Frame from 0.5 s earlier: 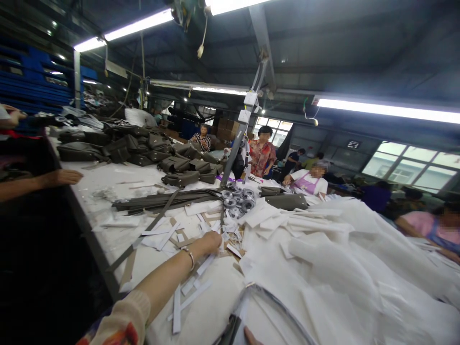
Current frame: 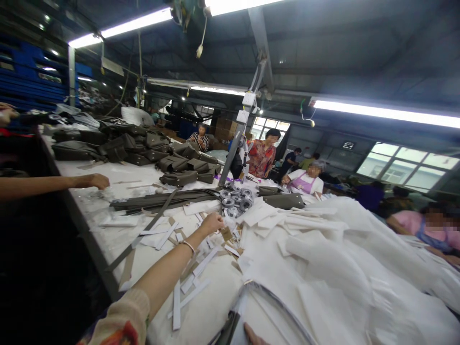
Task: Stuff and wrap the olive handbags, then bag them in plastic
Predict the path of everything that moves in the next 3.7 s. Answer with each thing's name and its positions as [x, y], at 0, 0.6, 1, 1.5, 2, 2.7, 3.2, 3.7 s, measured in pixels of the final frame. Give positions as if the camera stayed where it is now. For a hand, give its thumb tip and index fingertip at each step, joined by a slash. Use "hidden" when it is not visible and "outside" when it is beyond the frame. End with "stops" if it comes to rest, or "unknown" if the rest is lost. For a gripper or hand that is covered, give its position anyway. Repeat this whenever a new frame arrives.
brown and white paper hang tag: [226, 233] [237, 276] [268, 290] outside outside outside hidden hidden
left hand: [227, 229]/[224, 227] [253, 252]/[245, 261] [257, 288]/[260, 287] [288, 337]/[287, 344] [283, 314]/[278, 326] outside outside outside

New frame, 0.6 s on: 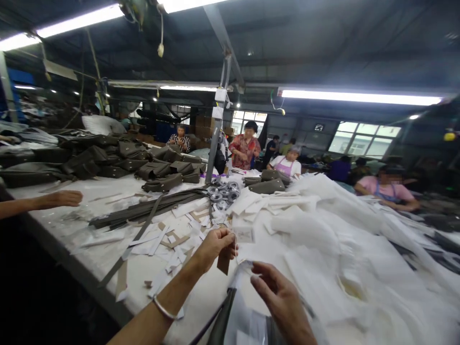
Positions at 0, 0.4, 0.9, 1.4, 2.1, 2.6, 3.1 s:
brown and white paper hang tag: [226, 257] [254, 262] [267, 307] [268, 313] [289, 326] hidden hidden
olive handbag with white foam and wrapped handles: [250, 316] outside outside outside hidden hidden [266, 313]
left hand: [237, 234]/[233, 243] [245, 262]/[247, 261] [270, 291]/[270, 297] [265, 275]/[263, 286] [283, 308]/[284, 320] [301, 335]/[302, 330] [278, 302]/[289, 316]
right hand: [253, 276]/[252, 267] [256, 279]/[253, 288] [279, 291]/[275, 293] [276, 314]/[281, 322] unknown

